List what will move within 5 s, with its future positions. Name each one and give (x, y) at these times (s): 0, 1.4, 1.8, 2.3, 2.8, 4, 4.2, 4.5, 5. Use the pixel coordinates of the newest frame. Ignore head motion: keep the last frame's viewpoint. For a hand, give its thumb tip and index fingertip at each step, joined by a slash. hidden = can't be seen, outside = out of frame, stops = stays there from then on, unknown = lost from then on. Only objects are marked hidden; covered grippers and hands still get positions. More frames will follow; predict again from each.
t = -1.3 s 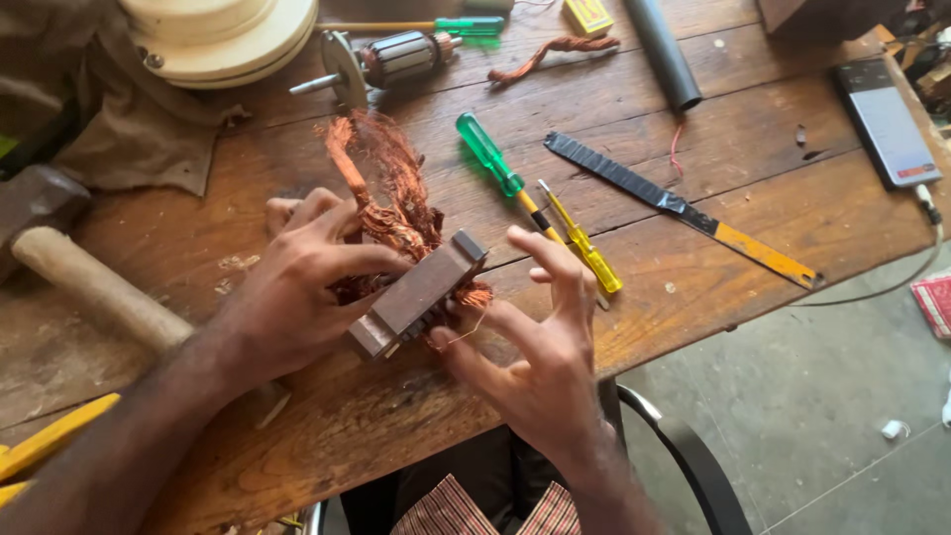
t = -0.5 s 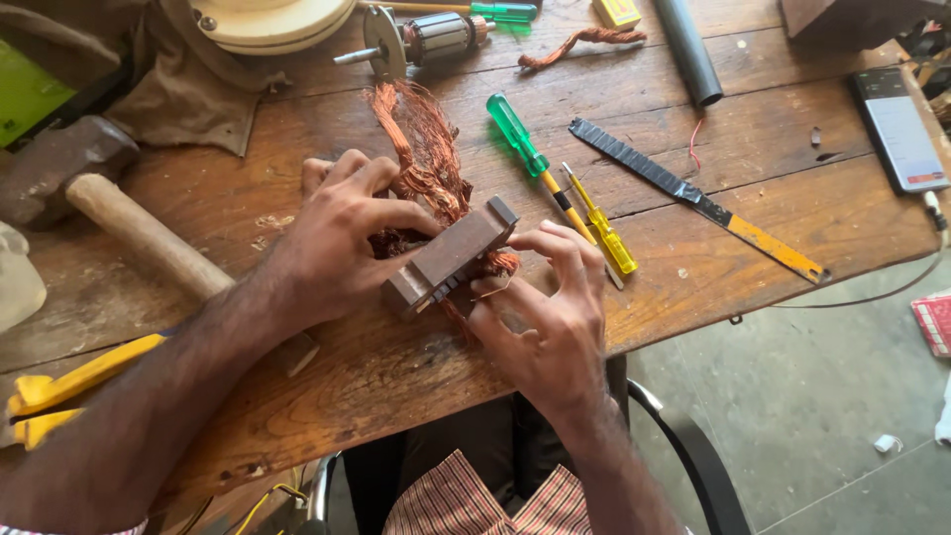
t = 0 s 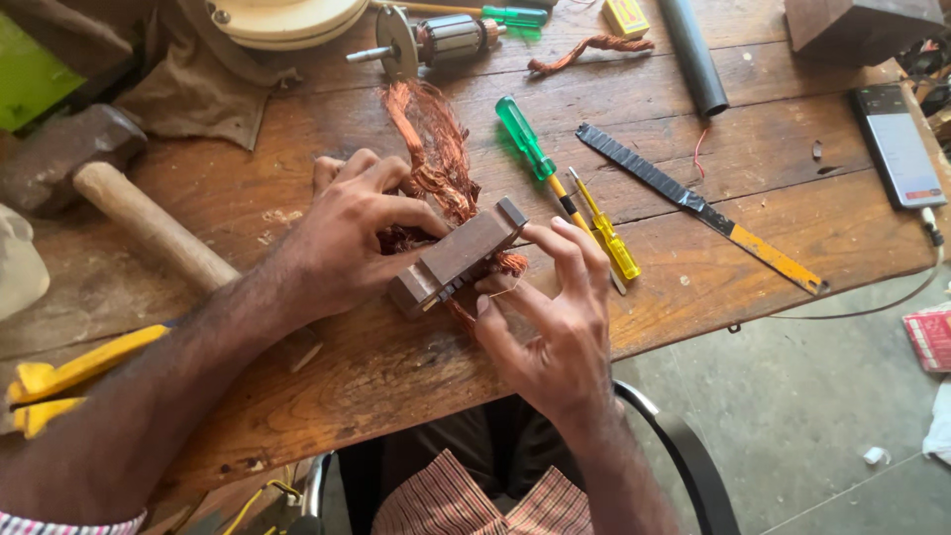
left hand: (437, 264)/(442, 236) (383, 327)/(411, 270) (407, 339)/(411, 271) (410, 335)/(417, 264) (412, 332)/(406, 266) (407, 341)/(410, 274) (413, 340)/(419, 271) (409, 343)/(426, 263) (407, 347)/(433, 276)
right hand: (492, 307)/(489, 280) (465, 340)/(480, 294) (460, 329)/(477, 299) (464, 320)/(472, 291) (465, 321)/(472, 289) (491, 313)/(493, 280) (497, 312)/(496, 280) (499, 317)/(497, 285) (481, 332)/(480, 301)

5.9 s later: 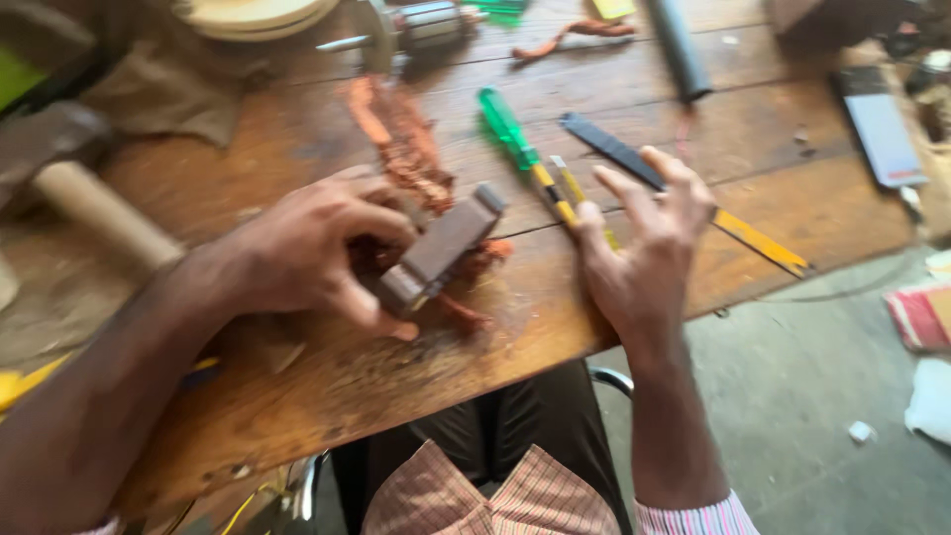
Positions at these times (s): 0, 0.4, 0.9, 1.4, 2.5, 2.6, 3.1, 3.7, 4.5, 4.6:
small yellow tester screwdriver: (581, 201) (600, 215) (526, 308) (499, 309) hidden hidden (464, 310) (530, 327) (587, 212) (588, 210)
left hand: (396, 341)/(414, 255) (398, 348)/(411, 250) (399, 339)/(408, 255) (399, 342)/(407, 259) (400, 337)/(385, 266) (408, 343)/(404, 254) (419, 334)/(419, 257) (418, 331)/(429, 252) (433, 341)/(428, 257) (434, 337)/(421, 261)
right hand: (583, 211)/(597, 173) (582, 210)/(588, 192) (524, 308)/(521, 279) (474, 314)/(460, 280) (467, 325)/(438, 285) (468, 328)/(439, 288) (474, 340)/(447, 298) (513, 319)/(505, 281) (578, 226)/(591, 180) (580, 221)/(588, 180)

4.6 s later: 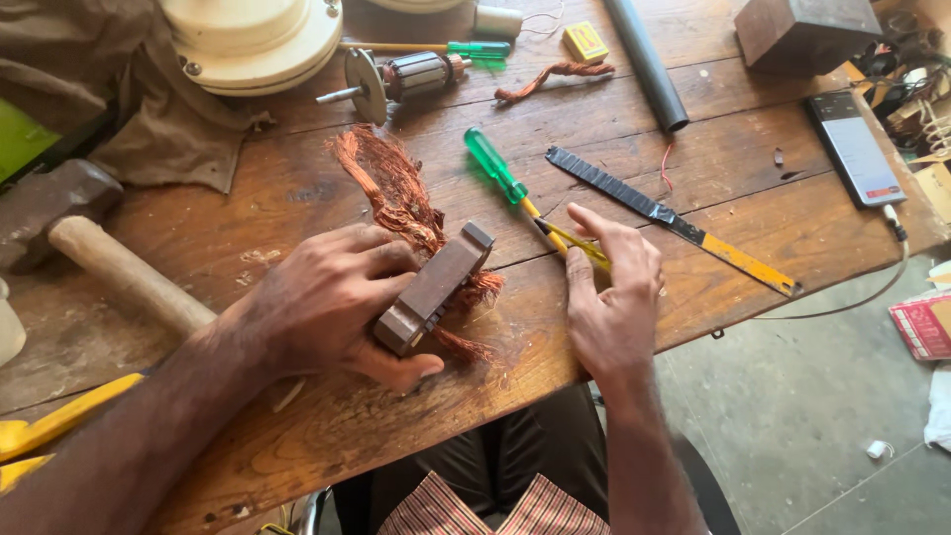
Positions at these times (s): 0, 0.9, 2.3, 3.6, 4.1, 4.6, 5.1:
small yellow tester screwdriver: (575, 242) (574, 254) (611, 278) (593, 278) (584, 281) (580, 273) (576, 274)
right hand: (571, 249)/(576, 210) (560, 259)/(563, 239) (592, 268)/(590, 253) (578, 267)/(579, 252) (565, 270)/(567, 259) (554, 267)/(577, 224) (544, 277)/(563, 249)

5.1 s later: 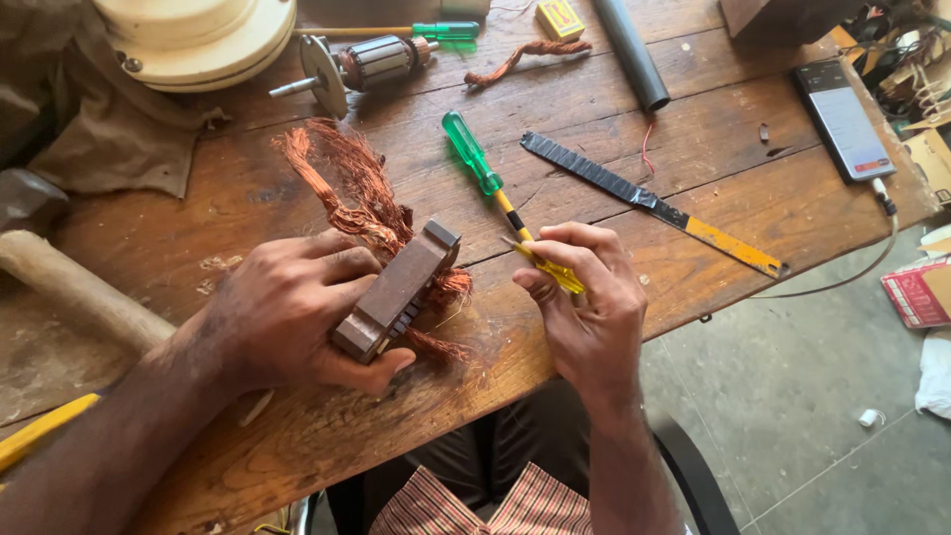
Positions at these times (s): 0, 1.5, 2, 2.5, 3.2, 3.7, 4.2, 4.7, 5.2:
metal stator core with copper windings: (395, 288) (407, 280) (409, 276) (394, 270) (406, 267) (403, 270) (404, 281) (408, 285) (415, 270)
small yellow tester screwdriver: (548, 266) (569, 241) (603, 239) (590, 224) (577, 238) (531, 294) (484, 294) (485, 300) (534, 290)
left hand: (403, 362)/(386, 290) (402, 361)/(396, 300) (356, 359)/(361, 269) (311, 261)/(332, 255) (390, 261)/(392, 232) (391, 276)/(385, 251) (399, 277)/(377, 260) (402, 275)/(386, 253) (404, 268)/(386, 258)
right hand: (516, 269)/(534, 240) (557, 247)/(560, 206) (593, 245)/(608, 212) (593, 238)/(601, 216) (555, 250)/(569, 227) (483, 290)/(491, 237) (445, 309)/(444, 254) (437, 306)/(443, 255) (509, 292)/(495, 266)

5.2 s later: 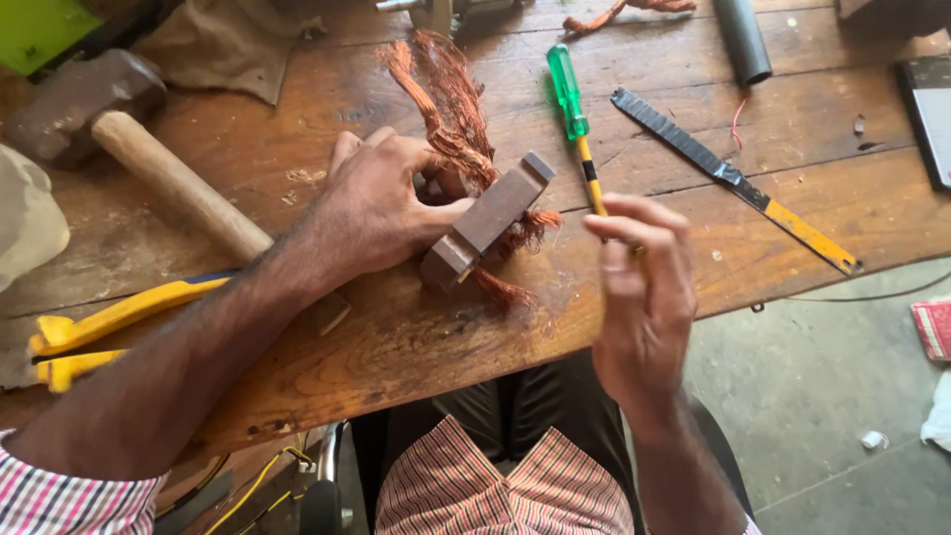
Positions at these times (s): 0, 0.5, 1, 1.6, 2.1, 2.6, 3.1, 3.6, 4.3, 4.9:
small yellow tester screwdriver: (632, 245) (555, 282) (556, 281) (556, 280) (531, 267) (521, 284) (520, 285) (542, 263) (533, 288) (540, 277)
right hand: (606, 244)/(594, 216) (533, 283)/(532, 247) (511, 277)/(510, 235) (518, 297)/(515, 242) (530, 306)/(526, 260) (500, 274)/(517, 231) (497, 268)/(512, 233) (513, 257)/(524, 231) (504, 277)/(504, 238) (505, 265)/(516, 243)

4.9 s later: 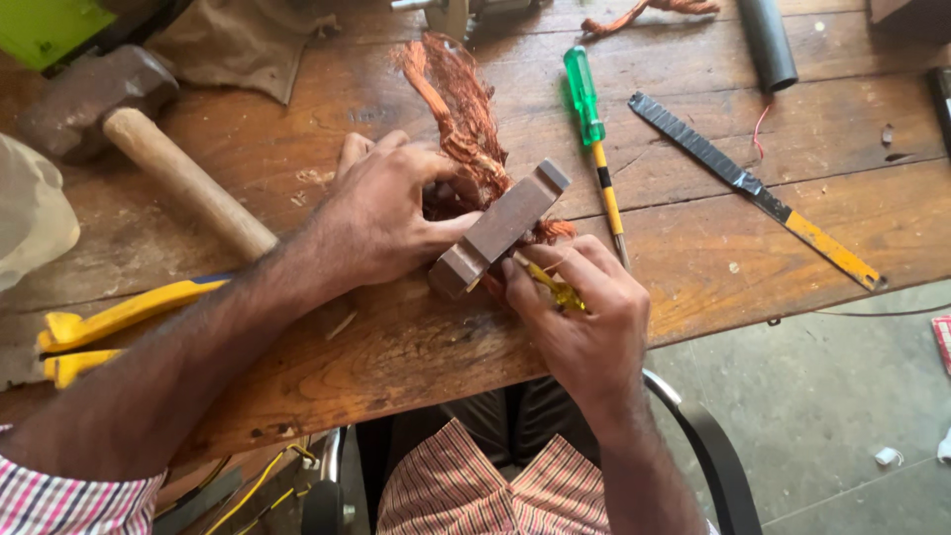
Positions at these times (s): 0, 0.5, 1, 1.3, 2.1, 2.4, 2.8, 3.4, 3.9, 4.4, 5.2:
metal stator core with copper windings: (501, 224) (486, 233) (462, 244) (462, 243) (459, 241) (457, 231) (450, 236) (462, 237) (487, 227) stops
small yellow tester screwdriver: (553, 284) (546, 269) (540, 271) (542, 274) (529, 271) (540, 268) (540, 271) (559, 281) (568, 291) (550, 294) (540, 284)
left hand: (489, 231)/(473, 209) (469, 242)/(452, 212) (449, 245)/(416, 222) (452, 242)/(427, 218) (450, 243)/(423, 214) (434, 233)/(428, 199) (402, 249)/(414, 204) (450, 245)/(438, 205) (475, 239)/(456, 206) (479, 230)/(466, 198) (482, 230)/(469, 199)
right hand: (517, 270)/(529, 249) (522, 265)/(575, 182) (510, 253)/(542, 200) (516, 257)/(544, 199) (510, 270)/(542, 202) (518, 269)/(547, 196) (514, 259)/(541, 202) (535, 273)/(575, 207) (554, 291)/(563, 273) (527, 295)/(527, 256) (534, 319)/(527, 267)

